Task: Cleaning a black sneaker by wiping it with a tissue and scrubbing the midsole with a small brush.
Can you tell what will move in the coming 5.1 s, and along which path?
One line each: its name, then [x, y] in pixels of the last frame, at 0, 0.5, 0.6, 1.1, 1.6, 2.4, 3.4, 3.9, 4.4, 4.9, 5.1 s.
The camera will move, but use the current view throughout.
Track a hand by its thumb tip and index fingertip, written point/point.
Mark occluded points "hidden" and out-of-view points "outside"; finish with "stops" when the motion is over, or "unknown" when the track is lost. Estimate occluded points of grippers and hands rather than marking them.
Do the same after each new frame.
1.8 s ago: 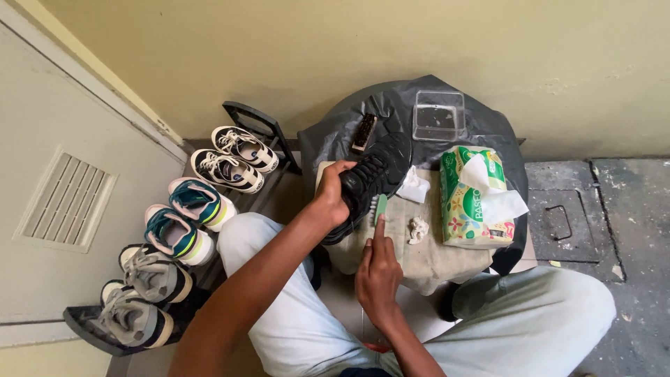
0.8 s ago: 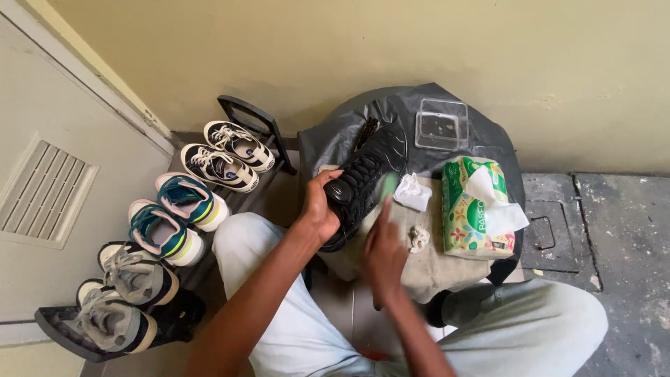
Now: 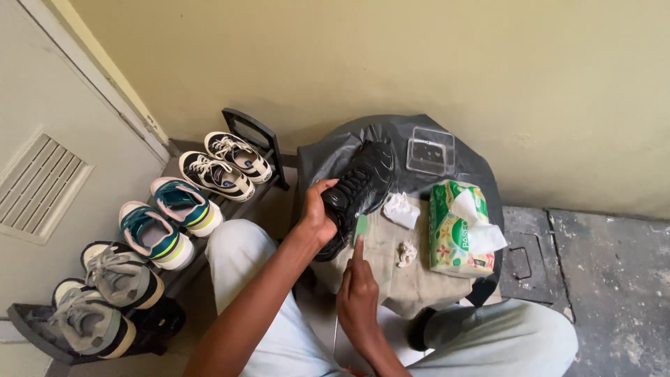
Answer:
black sneaker: [357, 192] [356, 190] [354, 191] [358, 192] [383, 180] [408, 198] [412, 190] [411, 183] [409, 173] [396, 159] [404, 168]
green brush with white bristles: [360, 228] [364, 221] [386, 187] [392, 181] [397, 199] [467, 162] [486, 139] [449, 182] [419, 217] [398, 230] [444, 158]
left hand: [336, 183]/[338, 188] [335, 185]/[339, 190] [335, 186]/[338, 191] [329, 185]/[331, 191] [346, 179]/[363, 175] [367, 207]/[383, 204] [373, 201]/[382, 199] [375, 193]/[382, 195] [366, 184]/[374, 192] [355, 177]/[370, 173] [368, 180]/[381, 181]
right hand: [351, 269]/[357, 239] [353, 260]/[363, 232] [376, 219]/[386, 195] [385, 218]/[395, 189] [390, 247]/[394, 216] [453, 212]/[464, 177] [475, 194]/[481, 155] [442, 231]/[445, 193] [405, 268]/[413, 238] [385, 273]/[393, 243] [434, 203]/[445, 173]

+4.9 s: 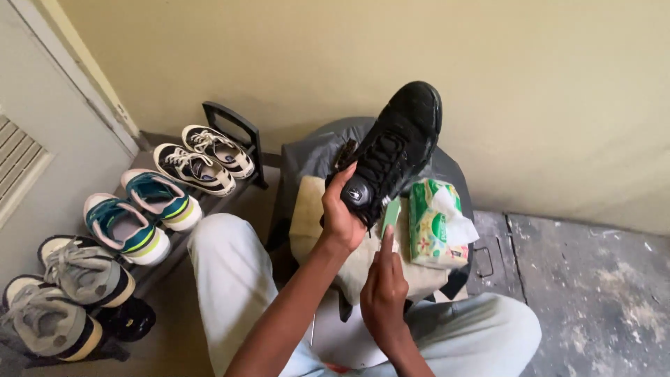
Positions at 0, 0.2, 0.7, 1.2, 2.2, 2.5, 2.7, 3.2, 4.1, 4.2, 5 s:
black sneaker: [392, 150] [398, 158] [384, 156] [352, 162] [354, 186] [356, 200] [355, 204] [356, 191] [359, 202] [360, 213] [354, 227]
green brush with white bristles: [390, 217] [433, 151] [431, 147] [414, 147] [411, 152] [420, 144] [423, 144] [439, 143] [408, 198] [398, 202] [368, 217]
left hand: [353, 165]/[366, 162] [365, 169]/[376, 170] [356, 173]/[362, 174] [341, 181]/[342, 173] [329, 174]/[329, 173] [347, 196]/[344, 184] [352, 204]/[353, 194] [364, 198]/[361, 190] [356, 226]/[355, 194] [350, 230]/[358, 198] [350, 165]/[359, 173]
right hand: [377, 258]/[386, 228] [422, 193]/[434, 164] [424, 188]/[431, 158] [424, 159]/[412, 152] [423, 155]/[422, 157] [432, 153]/[423, 150] [439, 157]/[428, 150] [449, 152]/[447, 146] [423, 214]/[420, 196] [418, 224]/[410, 205] [379, 244]/[375, 221]

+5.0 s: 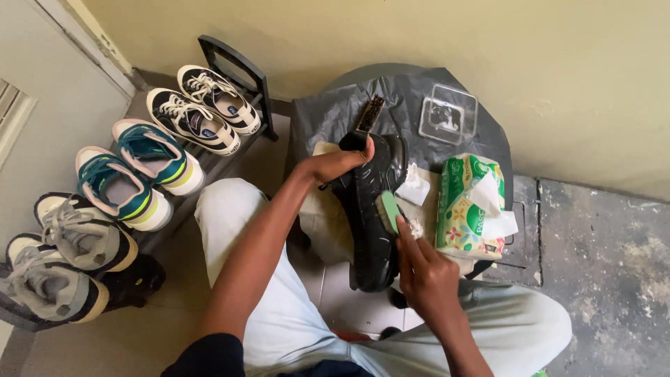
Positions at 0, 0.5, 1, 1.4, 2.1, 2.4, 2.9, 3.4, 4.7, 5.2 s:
green brush with white bristles: [392, 213] [392, 208] [388, 205] [385, 186] [389, 224] [388, 228] [388, 233] [397, 225] [445, 113] [481, 117]
left hand: [373, 140]/[383, 144] [367, 138]/[373, 147] [373, 132]/[378, 151] [372, 136]/[370, 141] [391, 144]/[357, 165] [391, 143]/[358, 164] [397, 143]/[363, 166] [404, 148]/[369, 174] [398, 140]/[381, 189] [397, 144]/[377, 189]
right hand: [401, 244]/[400, 221] [398, 242]/[393, 218] [393, 241]/[389, 215] [395, 222]/[393, 195] [403, 254]/[395, 229] [399, 260]/[392, 234] [412, 269]/[394, 242] [413, 259]/[402, 233] [450, 119]/[465, 120] [495, 127]/[490, 129]

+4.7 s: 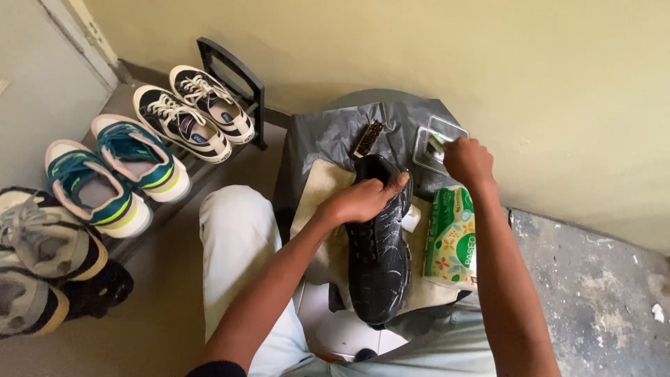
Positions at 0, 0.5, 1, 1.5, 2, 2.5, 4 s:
green brush with white bristles: [439, 146] [477, 158] [401, 304] [398, 295] [407, 234] [408, 206] [406, 183]
left hand: [401, 173]/[378, 217] [400, 176]/[375, 217] [410, 181]/[372, 204] [413, 184]/[373, 204] [409, 183]/[382, 218] [394, 181]/[380, 215] [376, 178]/[386, 181]
right hand: [443, 152]/[456, 154] [490, 168]/[485, 169] [420, 334]/[413, 314] [414, 327]/[410, 302] [418, 259]/[409, 243] [417, 235]/[413, 216] [410, 209]/[404, 210]

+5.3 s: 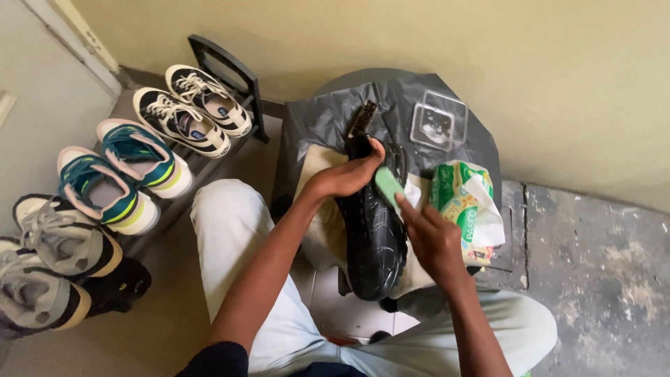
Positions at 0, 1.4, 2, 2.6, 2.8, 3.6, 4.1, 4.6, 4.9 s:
black sneaker: [373, 220] [331, 199] [333, 201] [331, 203] [329, 202] [335, 199] stops
green brush with white bristles: [390, 190] [404, 134] [397, 146] stops
folded white tissue: [412, 193] [412, 193] [393, 178] [338, 179] [338, 179] [348, 232] [353, 194] [370, 166] [370, 161]
left hand: [380, 142]/[390, 161] [349, 129]/[343, 140] [352, 127]/[347, 142] [342, 118]/[347, 141] [347, 118]/[349, 142] [356, 127]/[356, 136] [360, 123]/[355, 145] stops
right hand: [407, 218]/[402, 197] [417, 145]/[419, 135] [388, 185]/[393, 174] [356, 196]/[334, 176] [352, 201]/[329, 185] [379, 268]/[339, 239] [371, 216]/[347, 201] [383, 183]/[364, 166] [378, 175]/[365, 157]

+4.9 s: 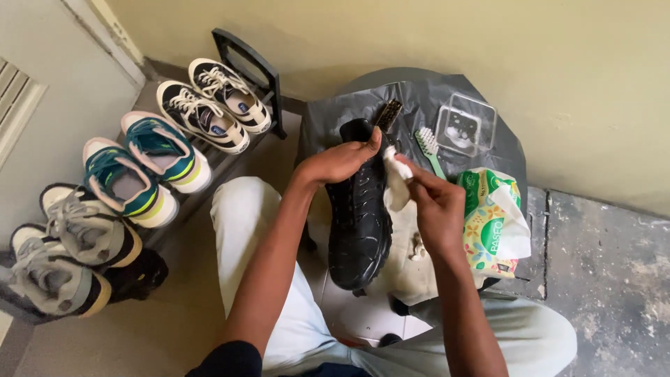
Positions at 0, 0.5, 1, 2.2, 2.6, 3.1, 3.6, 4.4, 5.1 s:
black sneaker: [358, 206] [355, 206] [365, 220] [364, 231] [363, 234] [364, 228] [365, 223] [355, 219] [353, 216]
folded white tissue: [397, 169] [401, 166] [484, 209] [417, 209] [441, 193] [437, 196] [418, 200] [388, 195] [383, 189]
left hand: [386, 128]/[377, 149] [375, 133]/[372, 154] [381, 163]/[380, 189] [398, 187]/[394, 204] [399, 185]/[398, 204] [399, 174]/[392, 200] [398, 169]/[393, 183] [387, 149]/[361, 180] [382, 147]/[358, 179]
right hand: [404, 182]/[392, 164] [410, 181]/[402, 160] [491, 205]/[492, 187] [414, 224]/[415, 212] [445, 198]/[442, 197] [439, 199]/[434, 202] [421, 206]/[419, 203] [388, 205]/[382, 203] [386, 207]/[378, 197]

